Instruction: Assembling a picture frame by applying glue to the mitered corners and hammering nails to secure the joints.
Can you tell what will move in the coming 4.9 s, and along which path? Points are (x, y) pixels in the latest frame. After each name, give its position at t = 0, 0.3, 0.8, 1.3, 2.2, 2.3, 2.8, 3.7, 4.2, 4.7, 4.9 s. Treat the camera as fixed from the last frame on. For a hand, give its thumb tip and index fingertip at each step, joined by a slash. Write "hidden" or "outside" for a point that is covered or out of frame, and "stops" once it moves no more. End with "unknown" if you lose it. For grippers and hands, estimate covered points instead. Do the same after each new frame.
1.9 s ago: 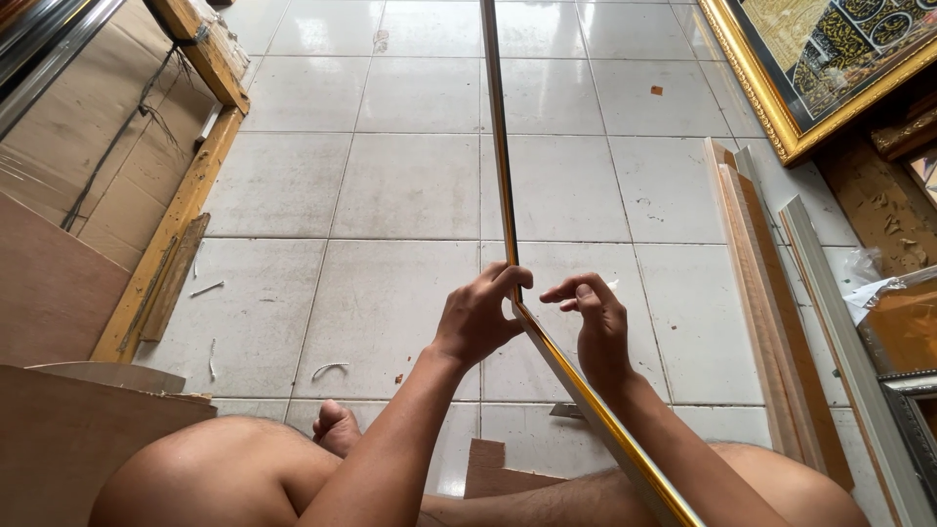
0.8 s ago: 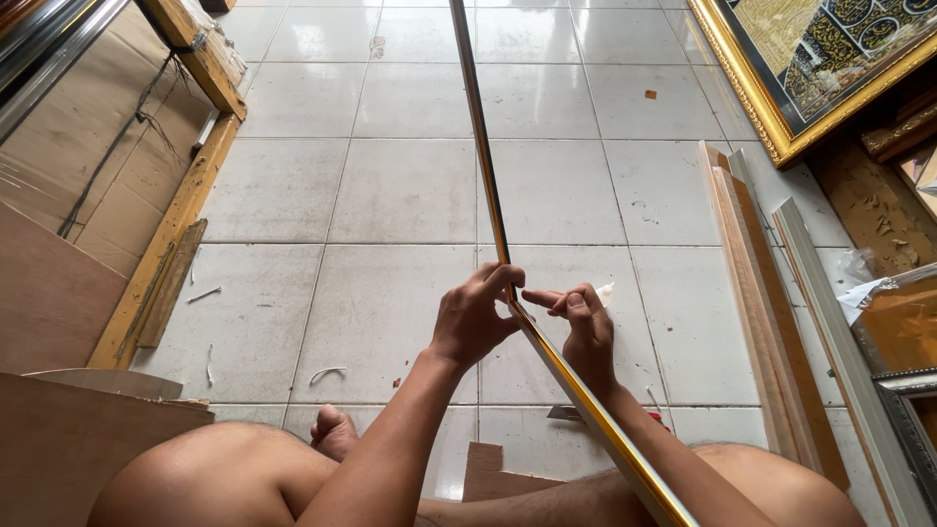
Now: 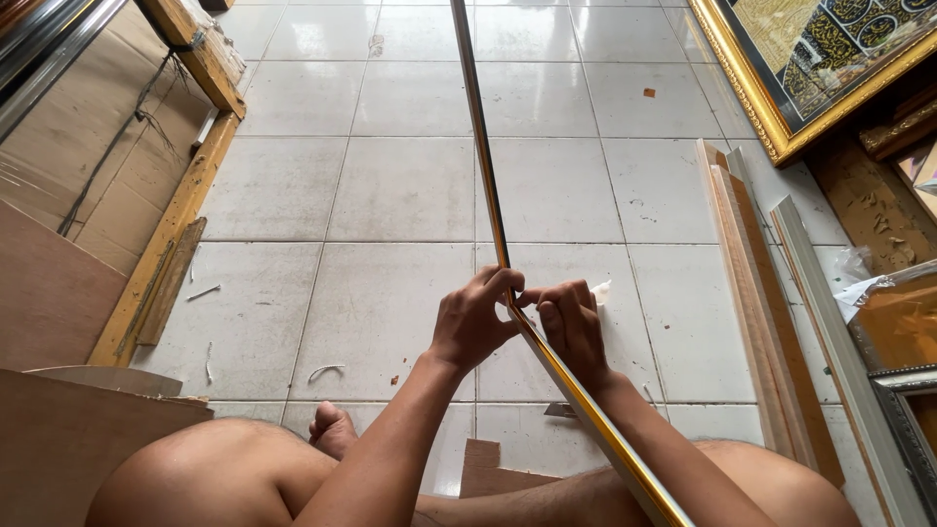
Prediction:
black picture frame with gold trim: (509, 293) (512, 290) (512, 291) (510, 291) (511, 290) (514, 288) (514, 286) (513, 285) (505, 276) stops
left hand: (530, 319)/(521, 291) (534, 314)/(524, 286) (531, 321)/(523, 290) (531, 316)/(522, 288) (530, 321)/(526, 280) (536, 323)/(529, 285) (537, 326)/(530, 297) (519, 313)/(522, 279) (476, 230)/(425, 183) (476, 242)/(415, 198) (475, 241)/(413, 197)
right hand: (549, 308)/(531, 316) (552, 290)/(551, 282) (559, 279)/(533, 299) (557, 289)/(525, 294) (529, 296)/(514, 286) (528, 297)/(515, 287) (523, 313)/(523, 294) (526, 288)/(509, 306) (533, 293)/(522, 303) (647, 273)/(657, 264) (591, 316)/(615, 273)

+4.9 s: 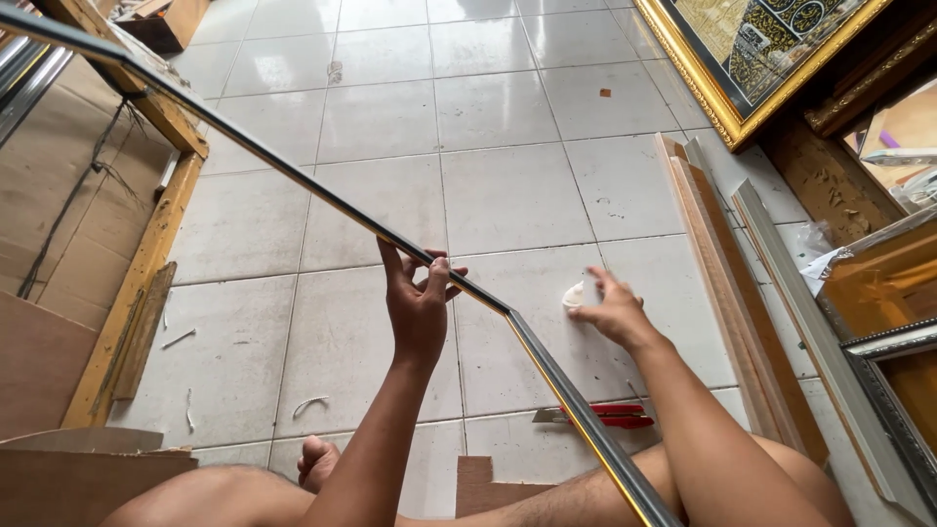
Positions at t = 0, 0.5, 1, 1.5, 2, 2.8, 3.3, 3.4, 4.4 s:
small white glue bottle: (574, 297) (563, 265) (558, 285) (554, 288) (555, 286) (555, 285) (555, 284) (555, 284) (635, 293)
right hand: (570, 318)/(589, 273) (551, 281)/(550, 283) (541, 298)/(545, 307) (540, 302)/(542, 307) (542, 300)/(544, 306) (543, 298)/(543, 301) (540, 298)/(542, 301) (540, 297)/(542, 301) (628, 298)/(639, 294)

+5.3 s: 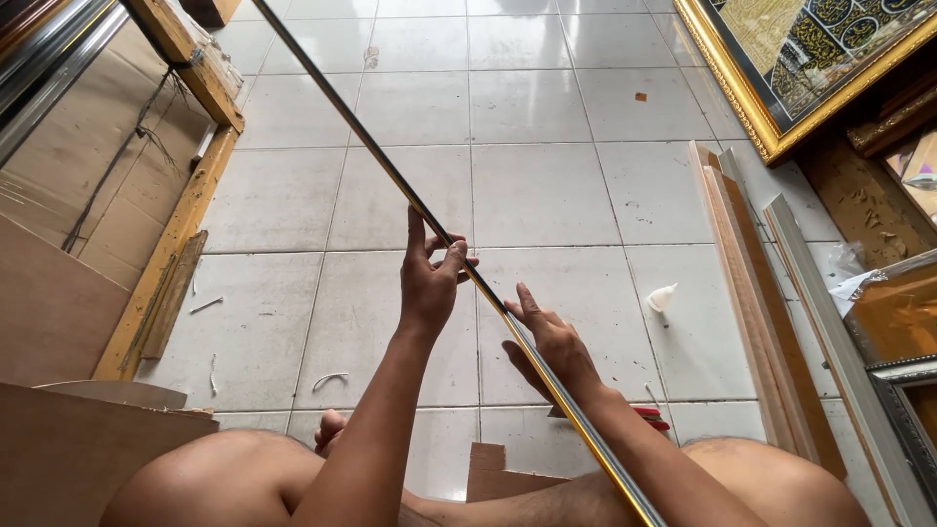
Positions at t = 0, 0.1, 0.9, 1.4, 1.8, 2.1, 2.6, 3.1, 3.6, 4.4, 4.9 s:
black picture frame with gold trim: (483, 287) (487, 288) (531, 279) (507, 285) (536, 210) (526, 194) (529, 150) (494, 123) (459, 148) (449, 165) (430, 175)
left hand: (460, 242)/(410, 201) (468, 242)/(420, 198) (699, 410)/(664, 377) (652, 306)/(638, 291) (599, 250)/(574, 187) (511, 198)/(538, 200) (425, 159)/(416, 144) (416, 191)/(410, 177) (423, 230)/(410, 226) (511, 300)/(505, 308) (475, 309)/(471, 308)
right hand: (501, 342)/(515, 283) (493, 350)/(516, 281) (527, 289)/(523, 253) (528, 279)/(515, 247) (537, 269)/(519, 236) (557, 257)/(544, 236) (586, 269)/(583, 259) (574, 285)/(567, 279) (563, 285)/(560, 287) (504, 314)/(516, 319) (498, 387)/(502, 379)

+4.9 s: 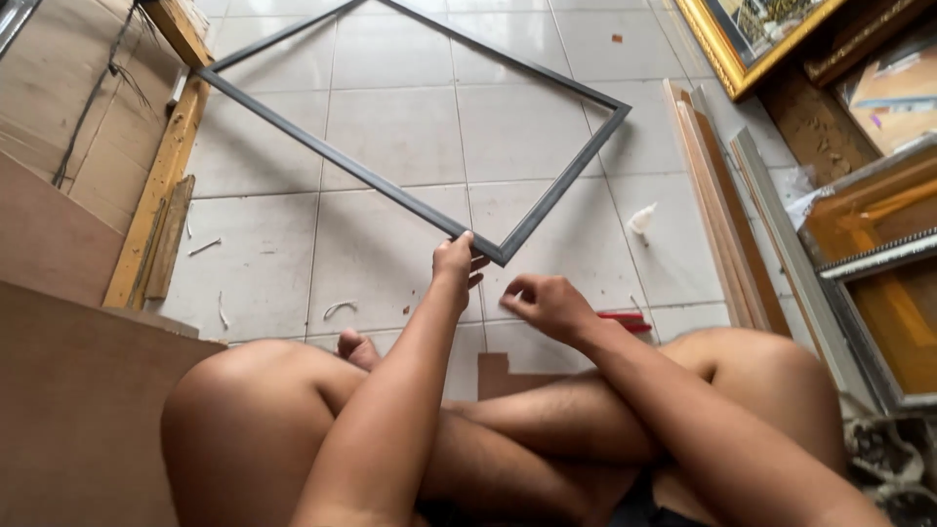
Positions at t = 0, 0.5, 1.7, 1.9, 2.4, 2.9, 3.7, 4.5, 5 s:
black picture frame with gold trim: (425, 105) (422, 102) (428, 100) (430, 100) (435, 98) (451, 99) (475, 94) (496, 111) (496, 111)
L-shaped plywood piece: (507, 381) (510, 341) (502, 292) (503, 280) (510, 277) (506, 282) (513, 270) stops
left hand: (474, 236)/(469, 239) (475, 232)/(479, 239) (480, 218)/(472, 231) (487, 223)/(466, 230) (493, 233)/(445, 217) (494, 245)/(442, 211) (492, 276)/(499, 232) (549, 309)/(549, 292) (661, 331)/(670, 304)
right hand: (503, 299)/(505, 294) (498, 334)/(498, 288) (522, 307)/(514, 267) (522, 295)/(522, 252) (529, 293)/(531, 251) (528, 293)/(530, 255) (525, 284)/(531, 256) (582, 276)/(585, 259) (836, 351)/(830, 338)

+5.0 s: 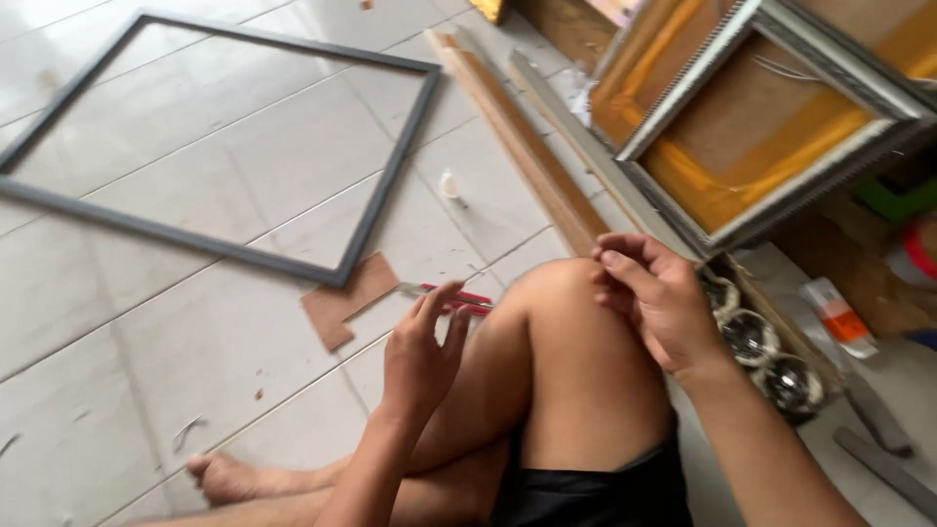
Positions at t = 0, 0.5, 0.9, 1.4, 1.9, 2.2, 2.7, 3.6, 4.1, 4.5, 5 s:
bunch of small dark nails: hidden hidden hidden (735, 334) (670, 216) (492, 201) (475, 224) (483, 225) stops
hammer with wooden handle: hidden hidden hidden hidden hidden hidden hidden hidden outside (633, 264) (545, 240)
left hand: (465, 311)/(462, 282) (717, 355)/(736, 341) (683, 377)/(705, 350) (695, 372)/(705, 348) (544, 254)/(548, 226) (481, 270)/(474, 244) (501, 285)/(470, 246) (852, 448)/(843, 427) (805, 439)/(842, 392) (677, 323)/(675, 264) (540, 257)/(520, 255)
right hand: (607, 255)/(603, 242) (760, 346)/(750, 333) (726, 351)/(729, 338) (735, 336)/(734, 331) (665, 230)/(664, 214) (493, 208)/(493, 197) (482, 221)/(477, 213) (798, 423)/(802, 419) (771, 448)/(755, 459) (629, 249)/(617, 239) (528, 244)/(540, 224)

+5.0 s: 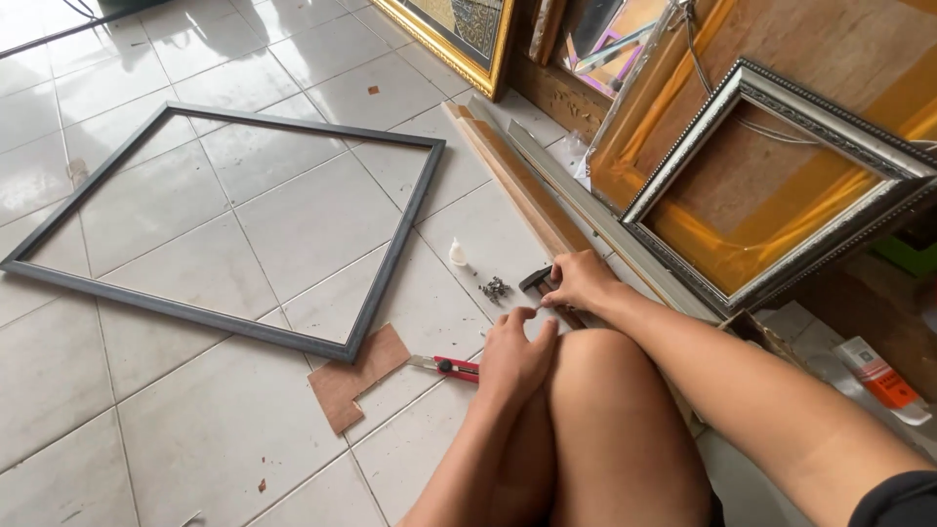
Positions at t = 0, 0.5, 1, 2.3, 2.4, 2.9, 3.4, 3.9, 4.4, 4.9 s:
left hand: (556, 320)/(535, 317) (518, 327)/(504, 324) (510, 357)/(498, 338) (372, 407)/(349, 358) (372, 407)/(350, 359) (373, 407)/(354, 366) (372, 406)/(351, 359) (355, 391)/(346, 359) (352, 390)/(352, 368) (357, 391)/(352, 353)
right hand: (541, 304)/(552, 283) (493, 298)/(493, 297) (481, 299)/(481, 299) (353, 341)/(337, 334) (356, 343)/(341, 332) (359, 339)/(349, 331) (340, 335)/(341, 327) (355, 331)/(343, 327) stops

